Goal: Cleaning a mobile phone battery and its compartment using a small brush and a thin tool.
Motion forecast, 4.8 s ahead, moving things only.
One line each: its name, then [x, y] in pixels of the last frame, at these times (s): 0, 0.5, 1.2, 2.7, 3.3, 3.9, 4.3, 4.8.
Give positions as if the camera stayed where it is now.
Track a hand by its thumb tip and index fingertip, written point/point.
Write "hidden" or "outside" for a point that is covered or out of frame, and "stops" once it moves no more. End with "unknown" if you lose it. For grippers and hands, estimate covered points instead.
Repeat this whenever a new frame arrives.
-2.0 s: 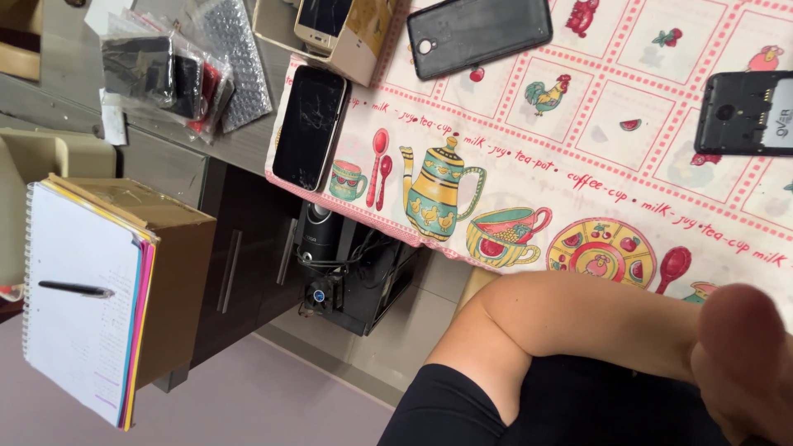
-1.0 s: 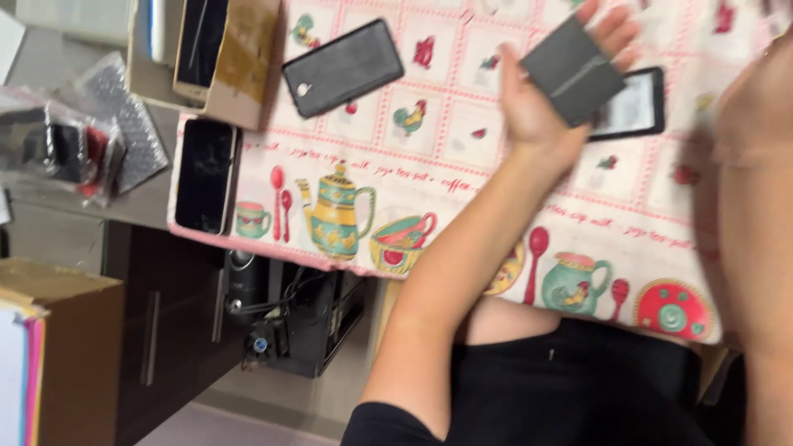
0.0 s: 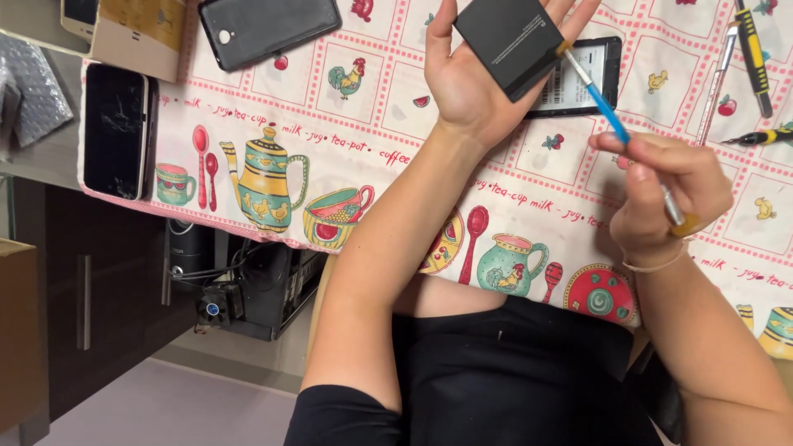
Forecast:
flat black phone battery: [511, 37] [509, 38] [522, 45] [530, 53] [532, 48] [535, 59] [537, 59] [544, 58]
small blue double-ended brush: [623, 136] [579, 169] [571, 161] [611, 127] [582, 148] [581, 145] [579, 145] [614, 114]
left hand: outside outside [425, 0]/outside outside outside [432, 9]/outside [437, 7]/outside [434, 3]/outside
right hand: [647, 157]/[635, 150] [604, 187]/[588, 175] [592, 181]/[578, 170] [630, 154]/[623, 142] [602, 170]/[592, 158] [602, 168]/[592, 157] [598, 169]/[592, 156] [632, 149]/[625, 138]

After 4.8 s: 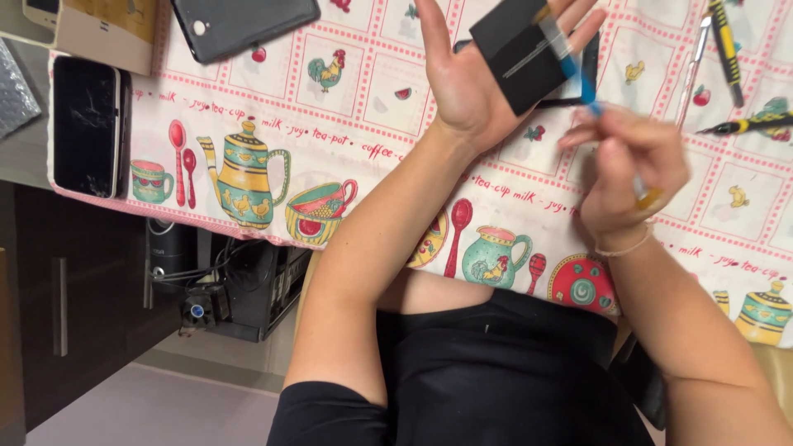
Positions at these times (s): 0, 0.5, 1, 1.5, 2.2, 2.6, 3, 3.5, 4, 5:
flat black phone battery: [525, 52] [530, 51] [529, 51] [529, 58] [536, 66] [535, 69] [539, 67] stops
small blue double-ended brush: [595, 107] [593, 107] [555, 144] [590, 115] [600, 109] [586, 111] [562, 126] [566, 125] [549, 144] [568, 123]
left hand: outside [423, 0]/outside outside [419, 7]/outside [431, 7]/outside [436, 6]/outside [440, 6]/outside [437, 14]/outside [444, 15]/[583, 3] [443, 19]/[579, 7]
right hand: [613, 141]/[606, 131] [608, 143]/[607, 132] [571, 165]/[563, 152] [608, 146]/[603, 134] [614, 141]/[609, 127] [601, 144]/[597, 130] [580, 156]/[574, 143] [586, 154]/[580, 144] [570, 169]/[560, 156] [586, 153]/[581, 143]

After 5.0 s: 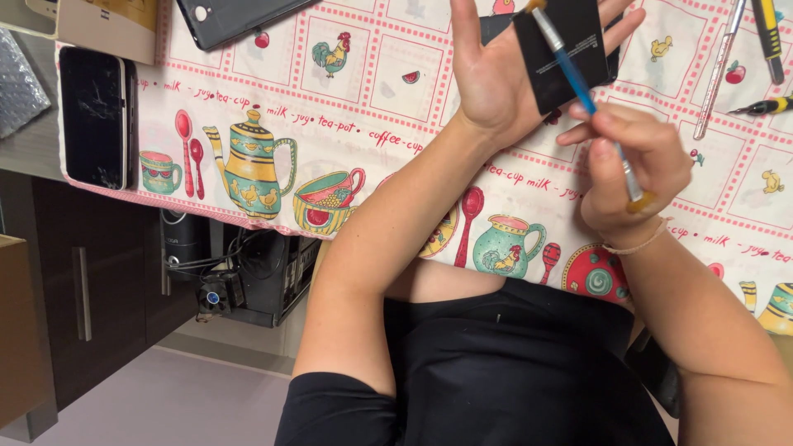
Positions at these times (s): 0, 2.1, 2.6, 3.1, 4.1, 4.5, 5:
flat black phone battery: [560, 50] outside outside [536, 6] [537, 18] stops
small blue double-ended brush: [589, 104] outside stops
long black-handled brush: hidden outside outside outside [671, 182] [658, 180] [614, 192]

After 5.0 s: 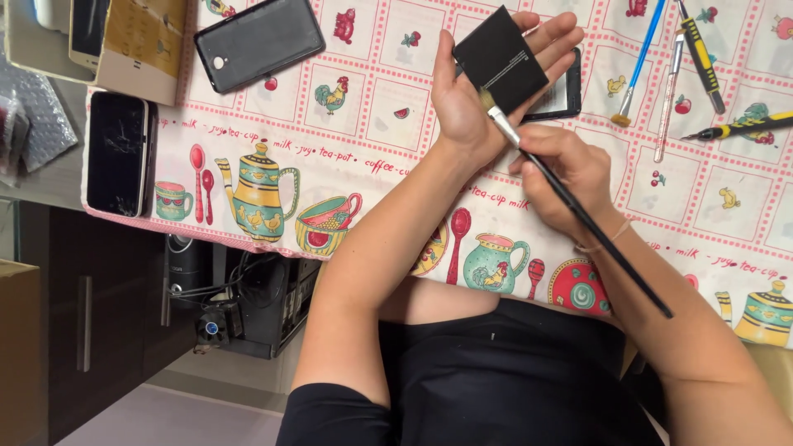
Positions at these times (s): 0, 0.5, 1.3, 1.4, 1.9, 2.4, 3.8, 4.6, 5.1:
flat black phone battery: [499, 63] [509, 66] [528, 73] [532, 78] [532, 88] [529, 91] [524, 79] [513, 78] [507, 75]
long black-handled brush: [575, 206] [601, 175] [581, 189] [582, 188] [593, 189] [584, 187] [574, 188] [599, 182] [581, 205]
left hand: [445, 28]/[537, 19] [456, 26]/[550, 10] [493, 39]/[575, 22] [496, 45]/[577, 24] [503, 40]/[581, 32] [497, 32]/[585, 38] [461, 27]/[569, 37] [439, 24]/[555, 33] [429, 25]/[553, 27]
right hand: [534, 155]/[532, 140] [560, 129]/[562, 109] [540, 147]/[543, 130] [548, 141]/[554, 122] [550, 140]/[555, 118] [551, 134]/[560, 114] [537, 147]/[540, 128] [555, 130]/[561, 114] [539, 149]/[539, 132]

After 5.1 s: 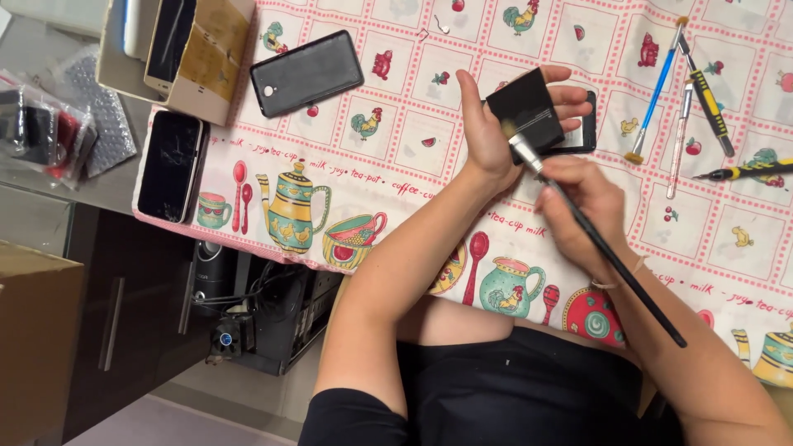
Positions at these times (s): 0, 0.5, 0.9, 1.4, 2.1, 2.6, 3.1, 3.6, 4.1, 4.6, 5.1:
flat black phone battery: [525, 115] [509, 104] [504, 103] [505, 107] [518, 110] [531, 121] [540, 122] [541, 132] [547, 133] [548, 126] [545, 132]
long black-handled brush: [592, 234] [603, 232] [600, 242] [624, 231] [592, 236] [606, 214] [596, 214] [609, 209] [607, 217] [593, 232] [627, 210]
left hand: [457, 70]/[568, 76] [435, 71]/[542, 60] [427, 72]/[528, 57] [432, 72]/[529, 78] [476, 73]/[558, 88] [500, 81]/[575, 88] [509, 82]/[581, 90] [515, 86]/[585, 85] [504, 83]/[589, 93] [510, 85]/[589, 95] [516, 86]/[591, 95]
right hand: [553, 183]/[554, 168] [554, 185]/[553, 173] [553, 192]/[549, 179] [574, 181]/[570, 170] [553, 188]/[551, 176] [572, 172]/[573, 159] [560, 177]/[563, 165] [571, 168]/[571, 156] [574, 171]/[582, 157] [561, 187]/[567, 170] [588, 164]/[595, 152]

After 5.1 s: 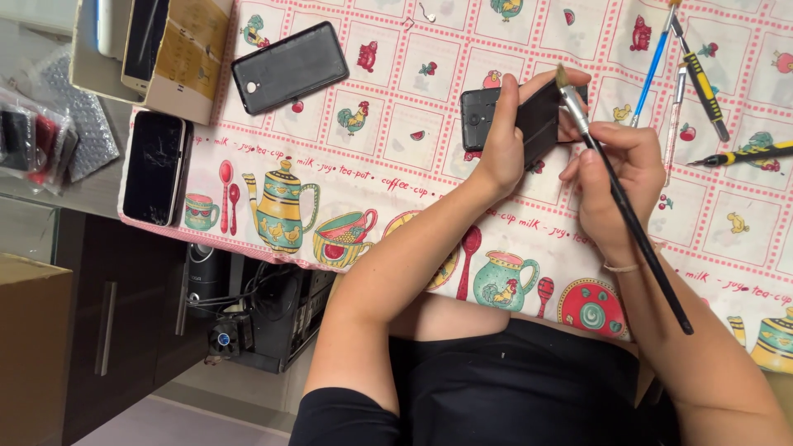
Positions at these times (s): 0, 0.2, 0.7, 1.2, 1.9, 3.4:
long black-handled brush: [622, 201] [595, 219] [612, 205] [592, 214] [617, 199] [590, 219]
left hand: [507, 75]/[585, 83] [504, 75]/[582, 79] [485, 68]/[572, 57] [468, 61]/[585, 59] [468, 58]/[584, 54] [461, 54]/[571, 47]
right hand: [582, 154]/[589, 142] [554, 178]/[558, 160] [575, 154]/[583, 139] [556, 166]/[559, 150] [581, 148]/[586, 134] [551, 171]/[555, 156]

